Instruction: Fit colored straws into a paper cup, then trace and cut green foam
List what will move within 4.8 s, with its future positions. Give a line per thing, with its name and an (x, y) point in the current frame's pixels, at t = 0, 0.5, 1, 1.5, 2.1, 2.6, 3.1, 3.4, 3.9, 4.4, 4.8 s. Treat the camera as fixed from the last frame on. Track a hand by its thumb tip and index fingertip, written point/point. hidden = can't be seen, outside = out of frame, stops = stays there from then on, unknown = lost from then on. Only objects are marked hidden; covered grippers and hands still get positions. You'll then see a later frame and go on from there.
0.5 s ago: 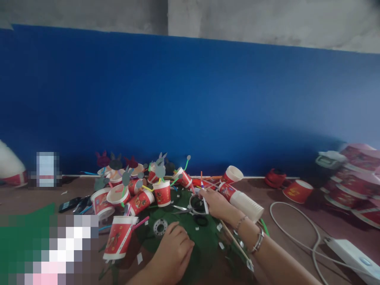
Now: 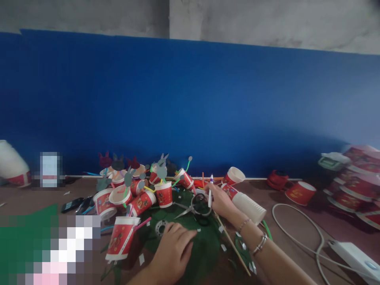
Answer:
white marker with purple band: (210, 194) (193, 215) (204, 211) (203, 211) (209, 202) (214, 254) (211, 246) (214, 253) (211, 254) stops
white marker cap: (207, 188) (180, 215) (176, 218) (183, 223) (180, 221) (181, 230) stops
dark green foam piece: (201, 252) (201, 252) (201, 252) (201, 252) (201, 252) (189, 256) (188, 250) stops
left hand: (190, 241)/(198, 237) (180, 222)/(182, 216) (178, 219)/(178, 220) (184, 223)/(183, 227) (182, 223)/(185, 218) (182, 231)/(188, 230) stops
right hand: (210, 198)/(205, 193) (182, 220)/(186, 213) (201, 202)/(195, 214) (198, 205)/(197, 218) (203, 198)/(197, 207) (200, 254)/(207, 260) (197, 247)/(203, 250) (198, 251)/(206, 258) (196, 255)/(204, 261) (197, 254)/(204, 261) (196, 252)/(203, 258)

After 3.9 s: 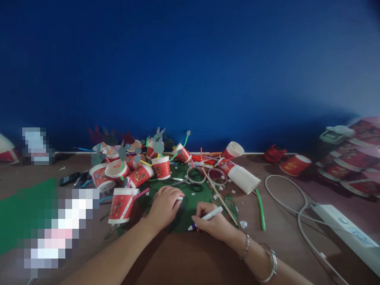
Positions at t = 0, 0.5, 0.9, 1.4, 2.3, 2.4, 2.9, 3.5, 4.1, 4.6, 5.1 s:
right hand: (193, 218)/(200, 223) (193, 217)/(200, 222) (193, 216)/(199, 220) (193, 211)/(199, 215) (196, 211)/(202, 217) (197, 212)/(202, 217) (197, 215)/(203, 220) (199, 212)/(205, 217) (198, 214)/(204, 218) (197, 209)/(203, 215) (196, 206)/(203, 212)

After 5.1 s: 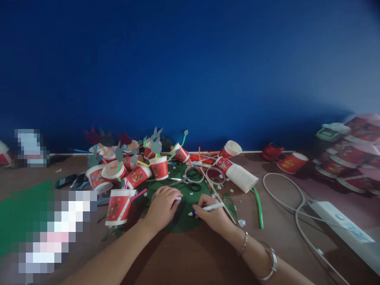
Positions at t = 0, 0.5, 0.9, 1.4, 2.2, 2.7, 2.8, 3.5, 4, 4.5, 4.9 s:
right hand: (194, 205)/(201, 211) (197, 207)/(202, 213) (200, 209)/(204, 213) (198, 214)/(203, 217) (193, 217)/(199, 222) (193, 216)/(199, 222) (193, 216)/(199, 222) (192, 211)/(199, 217) (195, 215)/(200, 220) (193, 212)/(200, 217) (193, 215)/(199, 220)

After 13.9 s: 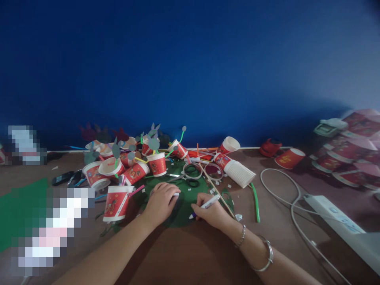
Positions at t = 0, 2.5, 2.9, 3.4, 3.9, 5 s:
white marker with purple band: (205, 206) (227, 222) (231, 180) stops
white marker cap: (176, 194) (187, 212) hidden hidden hidden hidden
black-handled scissors: (186, 179) (186, 179) (186, 179) (185, 177) (185, 177) (191, 190)
left hand: (177, 196)/(181, 194) (188, 212)/(185, 213) (173, 186)/(175, 180) (153, 226)/(157, 211) (151, 218)/(154, 205) (160, 211)/(165, 203)
right hand: (192, 206)/(200, 210) (194, 200)/(193, 209) (209, 172)/(204, 168) (196, 180)/(187, 177) (195, 180)/(189, 177) (194, 200)/(190, 192)

